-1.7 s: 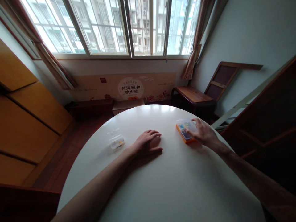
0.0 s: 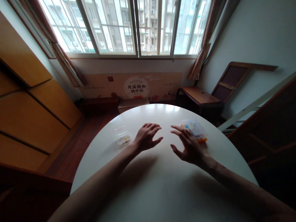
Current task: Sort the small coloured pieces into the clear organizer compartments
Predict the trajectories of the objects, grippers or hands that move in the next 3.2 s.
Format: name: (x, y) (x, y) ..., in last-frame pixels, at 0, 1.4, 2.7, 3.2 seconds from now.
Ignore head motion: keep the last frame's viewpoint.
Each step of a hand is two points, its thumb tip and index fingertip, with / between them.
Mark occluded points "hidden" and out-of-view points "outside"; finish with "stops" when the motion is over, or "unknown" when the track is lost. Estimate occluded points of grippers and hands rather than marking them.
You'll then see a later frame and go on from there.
small clear plastic box with hinged lid: (123, 139) hidden (154, 145) (188, 124)
left hand: (163, 138)/(163, 130) (130, 136)/(135, 133) (154, 152)/(153, 139) (152, 148)/(152, 139)
right hand: (173, 145)/(170, 132) (164, 150)/(159, 140) (159, 154)/(157, 140) (184, 127)/(184, 118)

